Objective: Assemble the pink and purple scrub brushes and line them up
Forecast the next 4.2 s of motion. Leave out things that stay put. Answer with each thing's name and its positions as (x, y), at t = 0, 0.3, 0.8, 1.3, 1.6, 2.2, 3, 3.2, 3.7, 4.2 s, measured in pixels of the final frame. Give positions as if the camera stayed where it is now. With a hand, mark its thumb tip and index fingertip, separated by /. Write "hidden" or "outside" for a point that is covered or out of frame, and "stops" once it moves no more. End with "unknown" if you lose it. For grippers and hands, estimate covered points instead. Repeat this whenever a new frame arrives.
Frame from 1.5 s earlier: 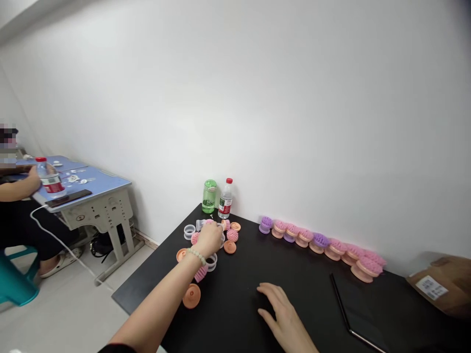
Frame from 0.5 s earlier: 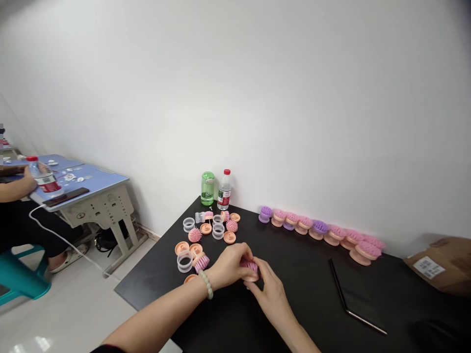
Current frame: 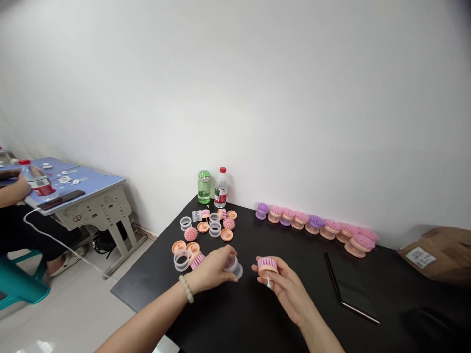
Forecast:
pink bristle brush head: (267, 266) (285, 260) (271, 266) (269, 268) (269, 273) (271, 278) (273, 271) (271, 270) (270, 273) (266, 278)
clear plastic brush body: (234, 267) (259, 263) (257, 272) (251, 265) (251, 268) (253, 274) (257, 267) (257, 267) (254, 273) (251, 280)
left hand: (238, 280)/(237, 260) (262, 264)/(260, 259) (264, 281)/(261, 268) (264, 277)/(258, 261) (263, 280)/(256, 265) (269, 293)/(258, 271) (264, 283)/(258, 256) (254, 258)/(255, 262) (261, 269)/(255, 267) (260, 291)/(258, 268)
right hand: (266, 265)/(263, 260) (277, 260)/(285, 255) (269, 273)/(268, 250) (268, 275)/(266, 256) (268, 280)/(267, 259) (267, 279)/(266, 263) (267, 271)/(266, 263) (266, 272)/(266, 262) (265, 273)/(268, 259) (261, 279)/(264, 259)

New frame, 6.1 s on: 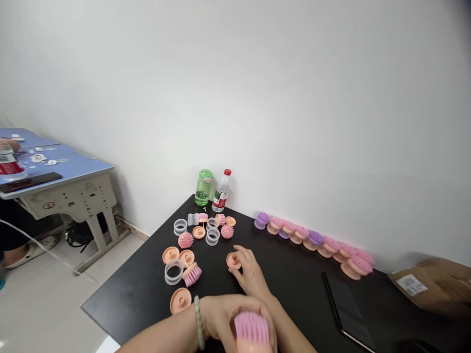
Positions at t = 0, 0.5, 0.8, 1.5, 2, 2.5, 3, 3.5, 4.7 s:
pink bristle brush head: hidden (267, 288) (287, 298) (319, 294) (306, 285) (294, 286) (304, 296) (285, 299) (283, 291)
clear plastic brush body: hidden (278, 302) (296, 313) (323, 310) (310, 297) (295, 299) (310, 307) (296, 311) (290, 299)
peach round brush cap: (233, 261) (283, 312) (288, 314) (317, 320) (306, 307) (297, 311) (314, 316) (302, 317) (296, 305)
right hand: (235, 268)/(230, 262) (274, 310)/(273, 292) (270, 323)/(273, 287) (284, 345)/(282, 294) (281, 317)/(278, 288) (262, 318)/(269, 291) (278, 329)/(280, 299) (274, 302)/(264, 306) (272, 314)/(279, 281)

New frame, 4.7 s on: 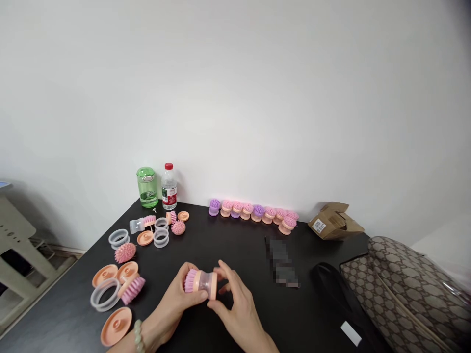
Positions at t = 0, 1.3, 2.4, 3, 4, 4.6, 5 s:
pink bristle brush head: (193, 281) (201, 294) (277, 220) (275, 224) stops
clear plastic brush body: (205, 284) hidden (274, 226) stops
peach round brush cap: (214, 286) hidden (272, 229) stops
clear plastic brush body: (162, 225) (162, 225) (162, 225) (162, 225) (162, 225) (138, 244) (143, 248)
clear plastic brush body: (161, 238) (161, 238) (161, 238) (161, 238) (161, 238) (165, 240) (180, 254)
clear plastic brush body: (137, 225) (137, 225) (137, 225) (137, 225) hidden hidden (151, 268)
left hand: (209, 291)/(198, 278) (198, 301)/(210, 281) unknown
right hand: (214, 296)/(219, 263) (209, 316)/(197, 270) (273, 221)/(277, 213) (198, 297)/(191, 279) (193, 309)/(178, 309) (161, 247)/(156, 232) (179, 258)/(176, 263)

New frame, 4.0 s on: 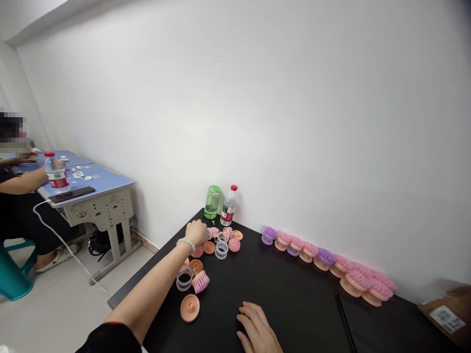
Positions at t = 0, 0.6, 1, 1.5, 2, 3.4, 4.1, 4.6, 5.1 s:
pink bristle brush head: (234, 244) (234, 244) (234, 244) (234, 244) (241, 247) (284, 310) (287, 310) (288, 310) (292, 309)
clear plastic brush body: (223, 237) (210, 244) (212, 249) (212, 246) (216, 252) (264, 302) (266, 305) (268, 305) (271, 301)
clear plastic brush body: (222, 250) (223, 249) (233, 268) (253, 278) stops
right hand: (247, 330)/(235, 320) (221, 254)/(219, 240) (235, 271)/(232, 275) (246, 259)/(242, 246) (239, 249)/(239, 242) (280, 320)/(284, 292) (280, 310)/(278, 296) (279, 310)/(280, 296) (284, 309)/(284, 295)

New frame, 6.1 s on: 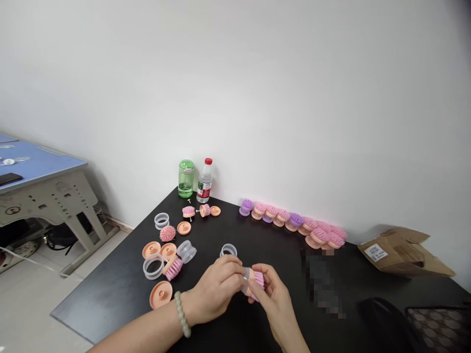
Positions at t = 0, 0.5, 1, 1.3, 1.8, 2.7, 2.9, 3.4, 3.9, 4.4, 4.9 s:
pink bristle brush head: (256, 280) (210, 230) (118, 215) (142, 226) (172, 237) (221, 252) (224, 258) (221, 260) (224, 265) (221, 260) (221, 259)
clear plastic brush body: (245, 279) (205, 243) (137, 225) (149, 237) (177, 253) (234, 258) (236, 270) (234, 268) (237, 274) (234, 268) (234, 267)
peach round brush cap: (161, 295) (161, 295) (181, 276) (191, 267) (204, 254) (244, 273) (243, 275) (242, 273) (247, 276) (242, 273) (242, 271)
clear plastic brush body: (186, 251) (186, 251) (186, 251) (210, 227) (222, 211) stops
pink bristle brush head: (173, 268) (173, 268) (177, 262) (199, 244) (235, 214) stops
peach round brush cap: (169, 251) (169, 251) (168, 251) (195, 230) (199, 224) stops
left hand: (238, 284)/(251, 290) (216, 243)/(208, 224) (138, 226)/(121, 214) (150, 233)/(144, 225) (180, 247)/(177, 241) (235, 266)/(226, 248) (238, 277)/(228, 255) (237, 275)/(228, 257) (242, 291)/(229, 262) (239, 281)/(225, 254) (239, 281)/(225, 253)
right hand: (248, 277)/(250, 271) (226, 290)/(226, 273) (143, 302)/(139, 284) (182, 261)/(181, 245) (212, 263)/(207, 248) (244, 280)/(243, 258) (240, 281)/(244, 259) (236, 282)/(244, 259) (242, 276)/(240, 269) (244, 276)/(243, 257) (237, 278)/(238, 259)

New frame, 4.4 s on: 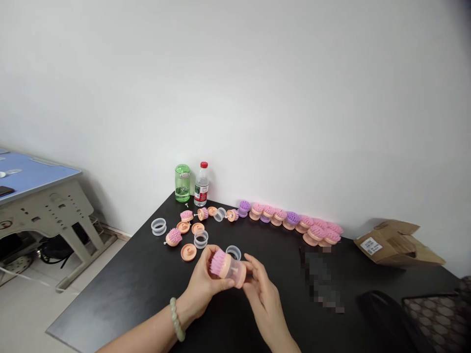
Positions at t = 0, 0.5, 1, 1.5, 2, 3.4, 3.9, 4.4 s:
pink bristle brush head: (220, 263) (220, 262) (224, 267) (226, 268) (222, 264) (222, 263) (229, 273) (271, 252)
clear plastic brush body: (233, 271) (234, 269) (236, 276) (239, 281) (235, 274) (234, 271) (237, 277) (265, 260)
peach round brush cap: (241, 275) (240, 273) (242, 281) (247, 284) (242, 281) (240, 276) (243, 280) (263, 265)
left hand: (238, 283)/(223, 257) (238, 283)/(223, 256) (240, 289)/(226, 259) (241, 292)/(231, 259) (238, 289)/(226, 257) (238, 284)/(225, 256) (234, 282)/(235, 267) (231, 290)/(239, 260)
right hand: (243, 278)/(242, 259) (236, 280)/(237, 261) (242, 271)/(235, 268) (250, 264)/(234, 273) (247, 269)/(230, 286) (236, 278)/(236, 266) (234, 289)/(240, 254) (271, 254)/(268, 240)

